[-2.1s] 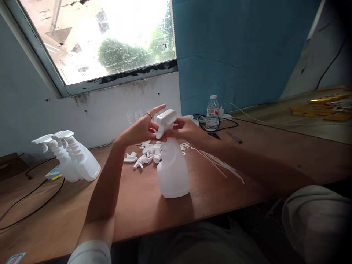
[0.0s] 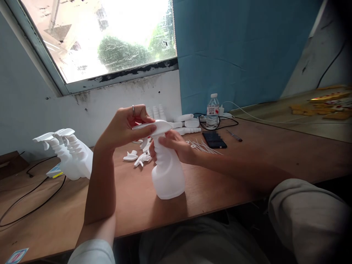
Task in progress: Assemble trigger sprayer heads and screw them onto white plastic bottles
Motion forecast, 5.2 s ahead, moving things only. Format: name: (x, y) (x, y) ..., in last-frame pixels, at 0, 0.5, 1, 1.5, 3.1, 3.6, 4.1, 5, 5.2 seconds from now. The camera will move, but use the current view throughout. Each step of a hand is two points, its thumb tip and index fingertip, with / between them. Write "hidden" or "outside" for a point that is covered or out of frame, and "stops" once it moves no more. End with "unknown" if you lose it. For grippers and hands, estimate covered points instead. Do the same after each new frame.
white plastic bottle: (168, 173) (168, 173) (172, 174) (173, 177) (98, 158) stops
white trigger sprayer head: (157, 129) (158, 129) (160, 129) (162, 130) (79, 131) stops
white trigger sprayer head: (130, 156) (130, 156) (130, 156) (130, 156) (130, 156) (130, 156) (131, 156) (172, 160) (174, 163)
small white ring gasket: (183, 151) (183, 151) (183, 151) (183, 151) (183, 151) (183, 151) (181, 149) (178, 146) (174, 155)
left hand: (157, 129)/(141, 128) (156, 129)/(141, 129) (150, 122)/(151, 126) (136, 145)/(141, 142) (87, 133)/(79, 132) (86, 120)/(75, 119) (135, 157)/(132, 155) (173, 168)/(167, 162) (174, 169)/(167, 162)
right hand: (158, 141)/(155, 144) (153, 146)/(154, 148) (160, 152)/(153, 151) (155, 152)/(154, 154) (174, 106)/(171, 102) (173, 115)/(171, 114) unknown

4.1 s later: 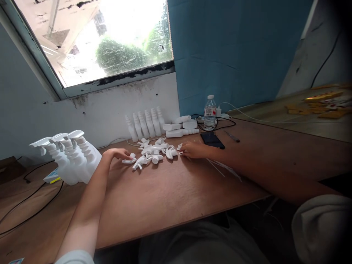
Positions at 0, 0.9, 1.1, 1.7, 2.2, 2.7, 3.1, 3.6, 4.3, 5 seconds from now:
white trigger sprayer head: (129, 159) (171, 162) (172, 165) (171, 167) (172, 168) stops
thin white dip tube: hidden hidden hidden hidden hidden hidden (210, 149) (194, 140) (185, 131) (177, 138)
small white ring gasket: (178, 152) (177, 148) (172, 157) hidden hidden hidden hidden hidden hidden hidden
left hand: (134, 160)/(130, 158) (171, 170)/(166, 165) (173, 171)/(166, 164) (171, 172)/(172, 163) (172, 172)/(171, 166) (173, 173)/(173, 163) (172, 175)/(173, 164) (173, 176)/(173, 161) (173, 176)/(173, 161) (173, 175)/(173, 165)

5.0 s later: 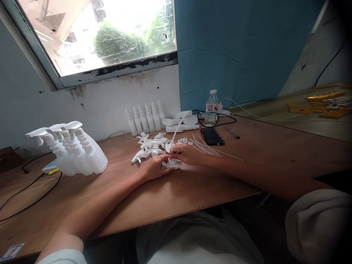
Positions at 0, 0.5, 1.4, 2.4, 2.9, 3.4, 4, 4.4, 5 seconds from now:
white trigger sprayer head: (173, 164) (173, 163) (156, 146) (142, 95) (271, 16) (294, 4) (262, 2) (182, 70) (159, 113)
white plastic bottle: (184, 114) (184, 114) (185, 137) (170, 150) stops
thin white dip tube: (177, 132) (172, 130) (117, 135) (96, 39) (196, 77) (213, 75) (193, 78) (172, 106) hidden
left hand: (172, 169)/(172, 159) (173, 169)/(173, 159) (157, 148)/(153, 144) (138, 87)/(130, 74) (153, 103)/(152, 99) (164, 134)/(163, 122) (164, 134)/(161, 127) (165, 133)/(163, 124) (165, 142)/(162, 146)
right hand: (170, 155)/(177, 158) (178, 127)/(177, 127) (175, 104)/(177, 104) (168, 112)/(160, 91) (282, 9)/(262, 6) outside (257, 10)/(254, 22) (180, 81)/(183, 75) (160, 121)/(160, 117)

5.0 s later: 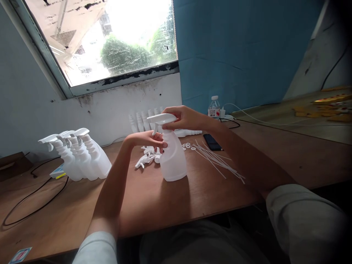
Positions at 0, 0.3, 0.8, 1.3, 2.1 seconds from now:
left hand: (168, 148)/(165, 151) (160, 145)/(161, 144) (159, 120)/(161, 116) (157, 122)/(159, 120) (158, 122)/(158, 121)
right hand: (163, 128)/(163, 124) (160, 129)/(162, 130) (165, 125)/(160, 132) (159, 134)/(157, 131) (160, 133)/(159, 135)

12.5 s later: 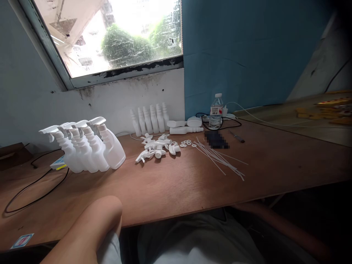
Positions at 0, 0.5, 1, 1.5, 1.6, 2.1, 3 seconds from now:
white trigger sprayer head: (163, 138) (163, 138) (163, 138) (163, 138) (163, 138) (166, 139) (174, 156)

